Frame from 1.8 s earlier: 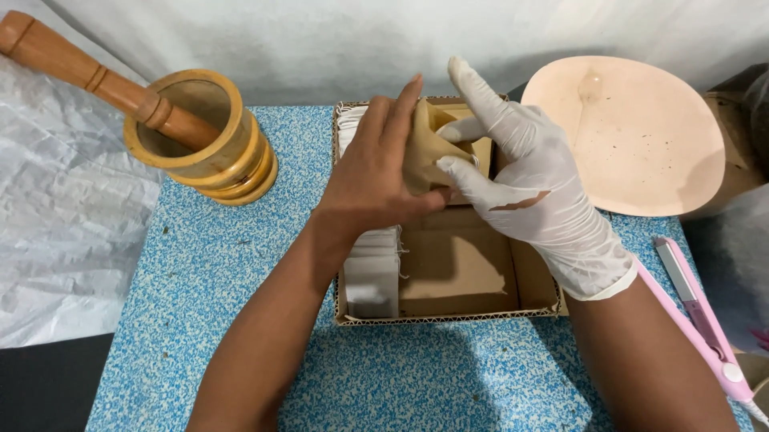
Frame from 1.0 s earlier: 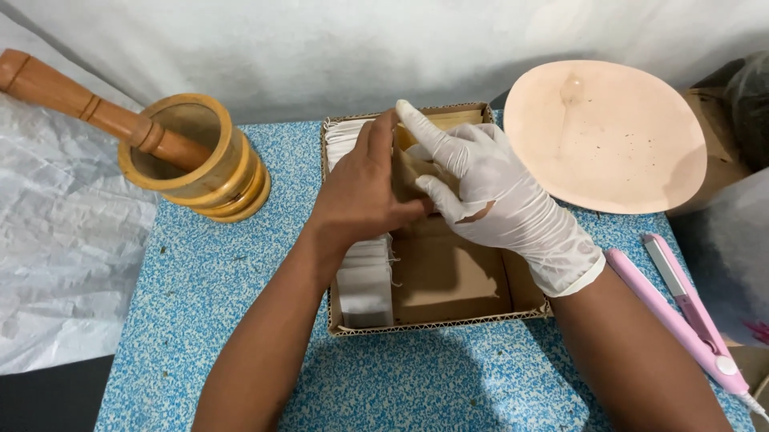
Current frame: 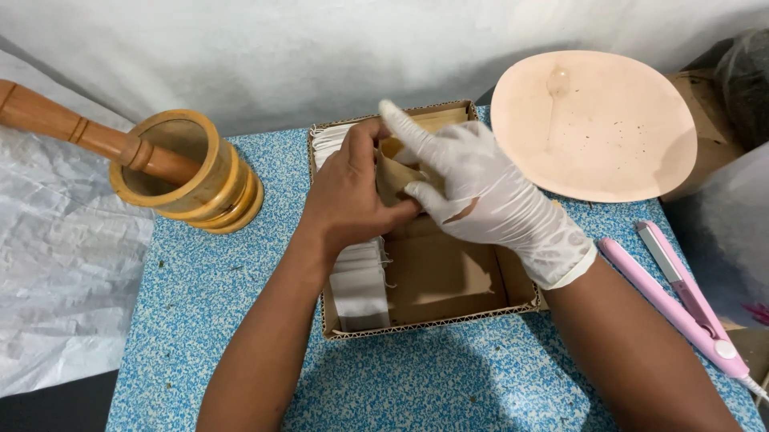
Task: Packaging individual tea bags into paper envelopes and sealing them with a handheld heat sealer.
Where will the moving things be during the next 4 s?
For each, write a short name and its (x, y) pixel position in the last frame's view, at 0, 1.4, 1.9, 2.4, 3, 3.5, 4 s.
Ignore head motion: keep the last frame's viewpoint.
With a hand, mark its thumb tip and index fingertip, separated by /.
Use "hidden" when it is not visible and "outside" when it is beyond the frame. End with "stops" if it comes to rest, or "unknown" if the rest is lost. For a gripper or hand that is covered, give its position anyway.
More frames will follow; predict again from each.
brown paper envelope: (396, 175) (403, 185) (399, 179) (407, 179) (419, 186) stops
left hand: (419, 201)/(388, 130) (429, 221)/(394, 130) (419, 212)/(385, 128) (416, 190)/(395, 151) (402, 174)/(392, 173) (402, 170)/(390, 172) (410, 183)/(402, 162)
right hand: (413, 186)/(386, 106) (413, 157)/(423, 74) (417, 193)/(392, 92) (438, 169)/(396, 95) (430, 161)/(399, 107) (430, 172)/(416, 136) (436, 168)/(421, 142)

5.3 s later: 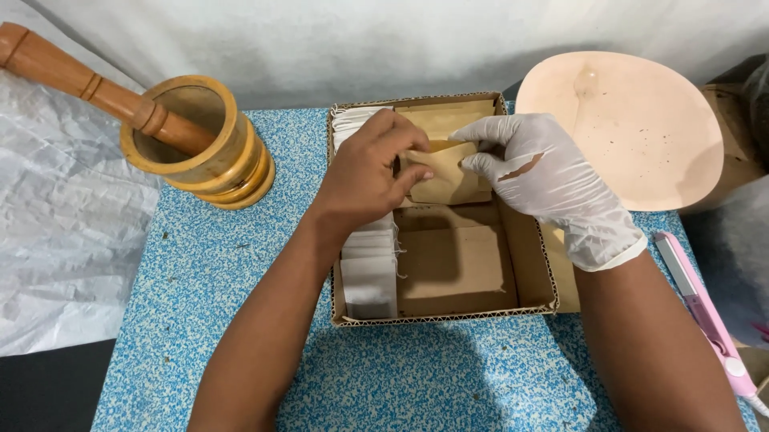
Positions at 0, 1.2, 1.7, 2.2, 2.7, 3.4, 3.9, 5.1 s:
brown paper envelope: (448, 176) (428, 155) (460, 171) (460, 171) (460, 171) (460, 171) (460, 171) (448, 157)
pink handheld heat sealer: (703, 316) (703, 316) (703, 316) (700, 316) (697, 317) (740, 297) (596, 183) (526, 114)
left hand: (433, 169)/(426, 155) (406, 153)/(395, 119) (407, 146)/(410, 129) (618, 263)/(625, 223) (663, 312)/(719, 284) (672, 278)/(728, 248) (518, 211)/(526, 122) (404, 143)/(404, 142)
right hand: (474, 160)/(455, 143) (467, 152)/(458, 86) (488, 177)/(472, 139) (681, 267)/(695, 218) (668, 325)/(703, 297) (691, 307)/(752, 265) (540, 211)/(558, 143) (520, 137)/(515, 82)

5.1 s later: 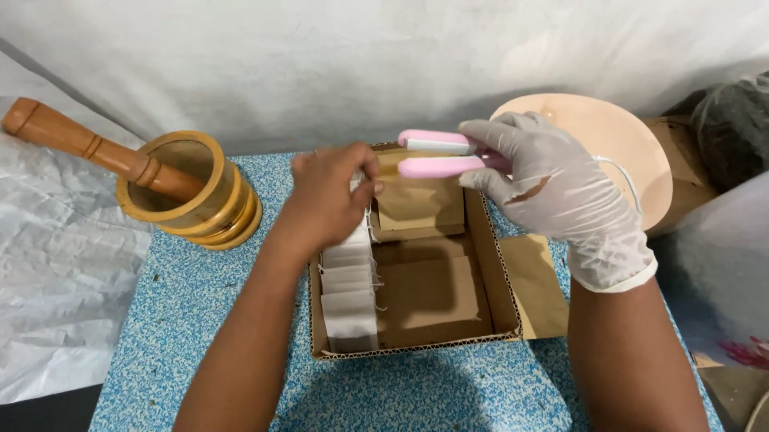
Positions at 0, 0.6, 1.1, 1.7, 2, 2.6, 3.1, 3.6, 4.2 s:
brown paper envelope: (415, 194) (406, 218) (404, 213) (401, 215) (402, 214) (396, 210) (396, 207) (396, 209) (400, 214)
pink handheld heat sealer: (471, 158) (450, 184) (443, 181) (428, 182) (427, 182) (421, 177) stops
left hand: (373, 183)/(373, 183) (377, 194)/(362, 168) (380, 206)/(363, 158) (384, 208)/(366, 160) (382, 203)/(367, 159) (379, 201)/(370, 163) stops
right hand: (470, 177)/(464, 130) (442, 198)/(439, 171) (436, 196)/(433, 171) (420, 195)/(419, 169) (421, 193)/(421, 166) (416, 184)/(410, 160) (414, 187)/(412, 166) (412, 189)/(414, 169) (413, 182)/(411, 171)

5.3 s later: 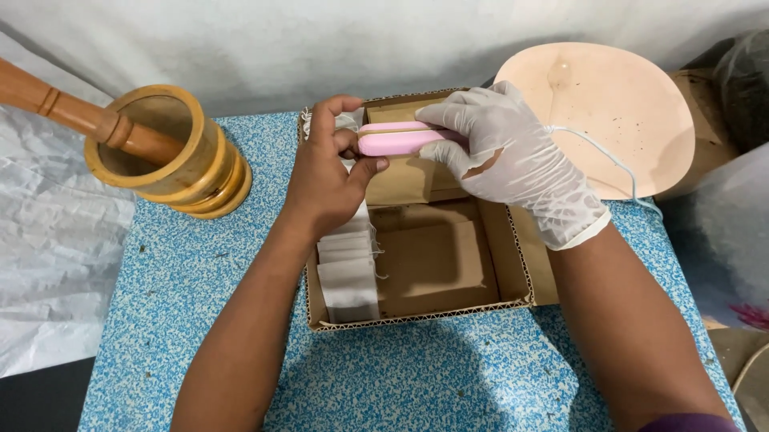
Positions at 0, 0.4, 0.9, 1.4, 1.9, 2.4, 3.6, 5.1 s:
left hand: (386, 160)/(359, 109) (384, 162)/(361, 109) (389, 161)/(378, 120) (382, 142)/(383, 138) (387, 152)/(384, 142) (388, 148)/(378, 135) (387, 148)/(376, 157) (391, 152)/(383, 154)
right hand: (422, 145)/(417, 119) (421, 144)/(416, 119) (421, 138)/(425, 133) (419, 147)/(414, 108) (422, 156)/(418, 122) (412, 156)/(403, 96) (405, 159)/(398, 104) (408, 158)/(399, 111)

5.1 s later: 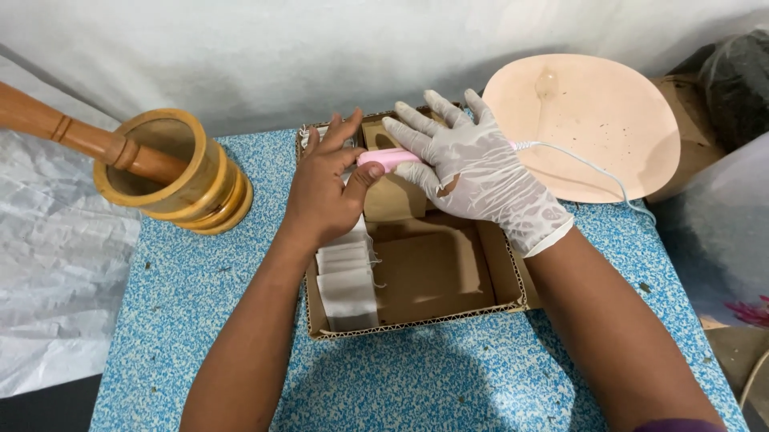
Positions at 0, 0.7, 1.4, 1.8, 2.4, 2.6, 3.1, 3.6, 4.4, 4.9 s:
right hand: (399, 169)/(389, 124) (398, 174)/(391, 121) (396, 203)/(388, 120) (391, 208)/(389, 120) stops

